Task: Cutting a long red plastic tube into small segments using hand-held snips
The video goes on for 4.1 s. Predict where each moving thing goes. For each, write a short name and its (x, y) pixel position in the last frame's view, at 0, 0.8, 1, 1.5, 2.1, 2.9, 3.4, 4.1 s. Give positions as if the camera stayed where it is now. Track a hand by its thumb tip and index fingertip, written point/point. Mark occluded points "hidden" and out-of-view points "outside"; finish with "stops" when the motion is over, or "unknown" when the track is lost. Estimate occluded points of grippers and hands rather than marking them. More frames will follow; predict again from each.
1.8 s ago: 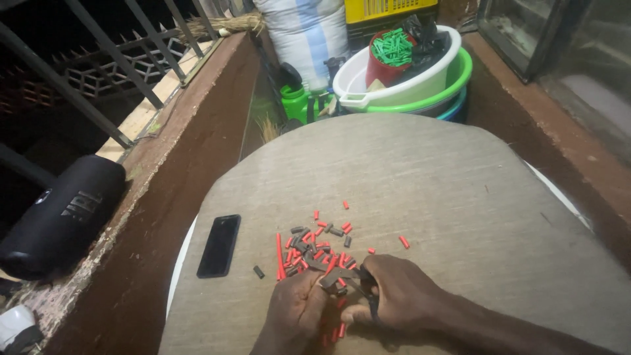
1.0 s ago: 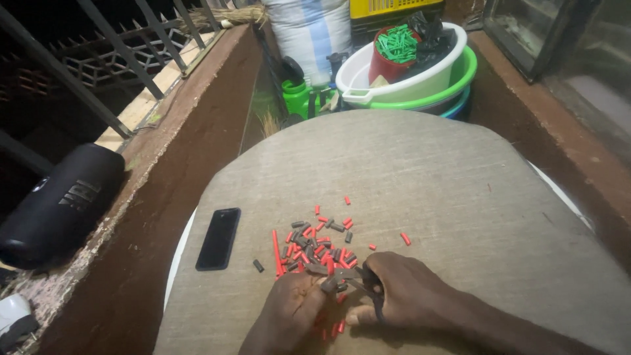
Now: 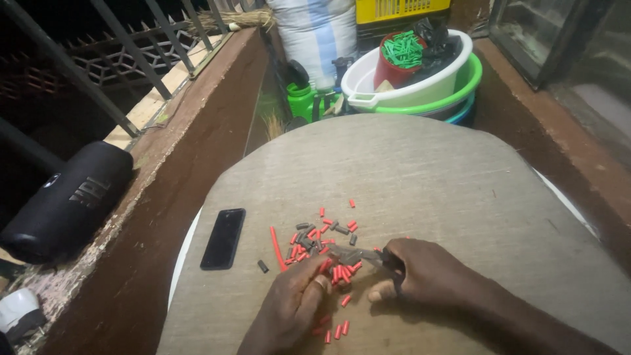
black-handled scissors: (373, 259) (375, 275) (373, 274) (370, 273) (364, 279) (360, 282) (363, 286) (358, 282)
red plastic tube: (324, 267) (345, 264) (342, 263) (336, 258) (340, 266) (337, 270) (340, 278) hidden
left hand: (320, 278)/(330, 289) (342, 273)/(341, 290) (339, 274)/(341, 292) (332, 268)/(328, 290) (331, 278)/(321, 301) (340, 276)/(337, 304) (342, 291)/(327, 314) (343, 282)/(328, 312)
right hand: (369, 298)/(398, 281) (365, 330)/(386, 287) (360, 328)/(384, 284) (368, 299)/(388, 292) (355, 332)/(381, 289) (359, 304)/(381, 293) (357, 332)/(376, 294) (362, 304)/(385, 293)

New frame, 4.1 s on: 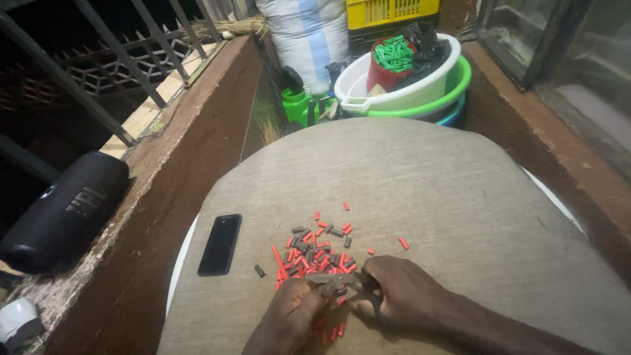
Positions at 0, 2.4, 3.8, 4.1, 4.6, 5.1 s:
black-handled scissors: (353, 283) (358, 261) (340, 253) stops
red plastic tube: (279, 263) (301, 250) (271, 260) stops
left hand: (337, 283)/(323, 314) (341, 252)/(316, 271) (302, 240)/(315, 239) stops
right hand: (357, 305)/(380, 294) (374, 262)/(380, 269) (382, 226)/(389, 213) (382, 231)/(381, 227) (382, 226)/(400, 243) (383, 226)/(392, 242)

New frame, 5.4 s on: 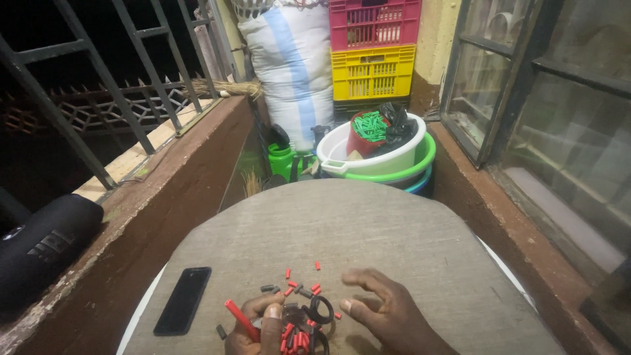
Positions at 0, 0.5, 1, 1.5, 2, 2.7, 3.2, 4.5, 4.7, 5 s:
right hand: (344, 302)/(342, 281) (330, 353)/(328, 280) (332, 328)/(329, 304) (328, 329)/(337, 328) (338, 318)/(349, 330) (346, 312)/(333, 318) (332, 325)/(340, 336) (345, 317)/(332, 324) (336, 318)/(343, 331) (337, 316)/(342, 333)

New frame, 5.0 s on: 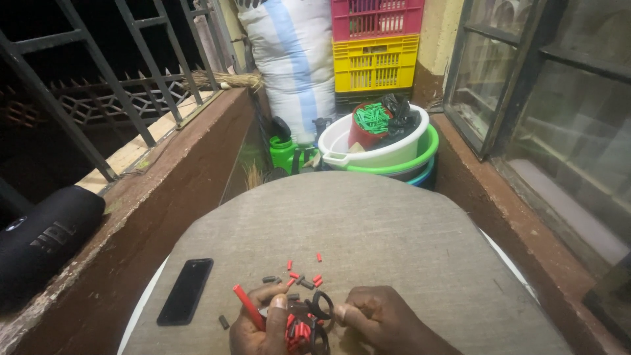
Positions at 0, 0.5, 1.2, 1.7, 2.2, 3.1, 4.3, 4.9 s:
right hand: (337, 307)/(343, 324) (345, 305)/(353, 319) (368, 312)/(342, 315) (369, 309)/(347, 309) (368, 309)/(350, 304) (351, 300)/(330, 303) (326, 338)/(309, 296) (327, 341)/(309, 303)

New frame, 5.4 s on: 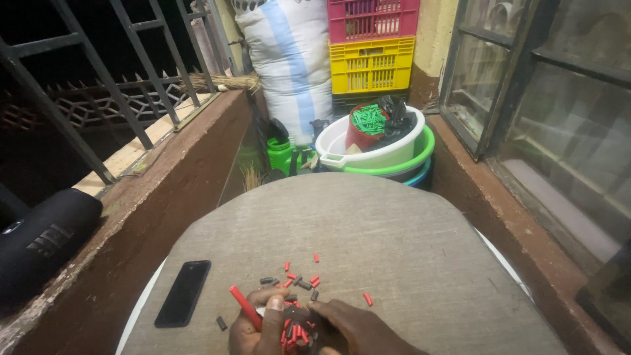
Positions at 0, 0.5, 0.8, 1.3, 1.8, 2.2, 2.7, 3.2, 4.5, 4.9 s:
black-handled scissors: (304, 319) (324, 301) (327, 307) (326, 315) (329, 311) (329, 300) (328, 303) (326, 322) (320, 339) (318, 338)
red plastic tube: (246, 307) (251, 300) (256, 303) (258, 306) (254, 290) (270, 275) (280, 277) (296, 289) (304, 310) (302, 309)
left hand: (277, 298)/(289, 298) (280, 307)/(280, 274) (287, 310)/(289, 280) (292, 310)/(292, 280) (268, 310)/(281, 303) (268, 292)/(289, 287) (270, 297)/(289, 297) (287, 305)/(297, 300) (293, 320)/(285, 342) (291, 320)/(285, 342)
right hand: (317, 346)/(308, 305) (320, 333)/(323, 304) (327, 328)/(318, 296) (328, 341)/(320, 304) (317, 343)/(312, 323) (330, 334)/(321, 301) (326, 336)/(325, 320) outside/(317, 334) outside outside

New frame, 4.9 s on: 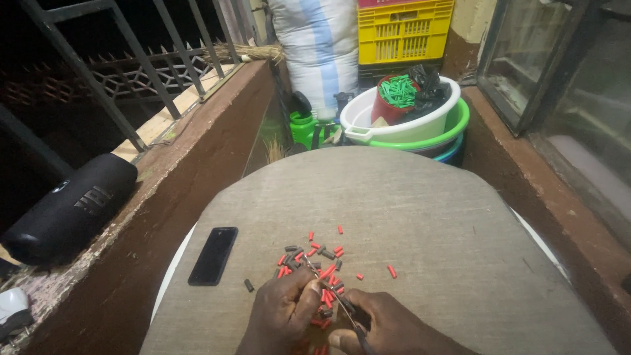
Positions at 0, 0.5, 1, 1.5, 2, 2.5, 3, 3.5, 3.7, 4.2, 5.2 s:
red plastic tube: (325, 274) (328, 278) (329, 278) (332, 283) (329, 280) (328, 283) (330, 285) (329, 283) (327, 283) (321, 287) (331, 278)
left hand: (314, 284)/(308, 303) (317, 289)/(304, 308) (316, 290)/(306, 309) (316, 294)/(303, 311) (316, 291)/(300, 310) (315, 295)/(299, 314) (318, 298)/(312, 318) (324, 296)/(315, 319) (319, 298)/(305, 320) (313, 302)/(291, 319) (324, 286)/(315, 309)
right hand: (333, 336)/(332, 324) (332, 350)/(330, 316) (335, 335)/(336, 325) (333, 349)/(338, 316) (330, 337)/(341, 325) (339, 335)/(328, 318) (324, 348)/(332, 310) (329, 336)/(334, 315) (332, 330)/(347, 325) (324, 333)/(334, 329) (339, 350)/(351, 314)

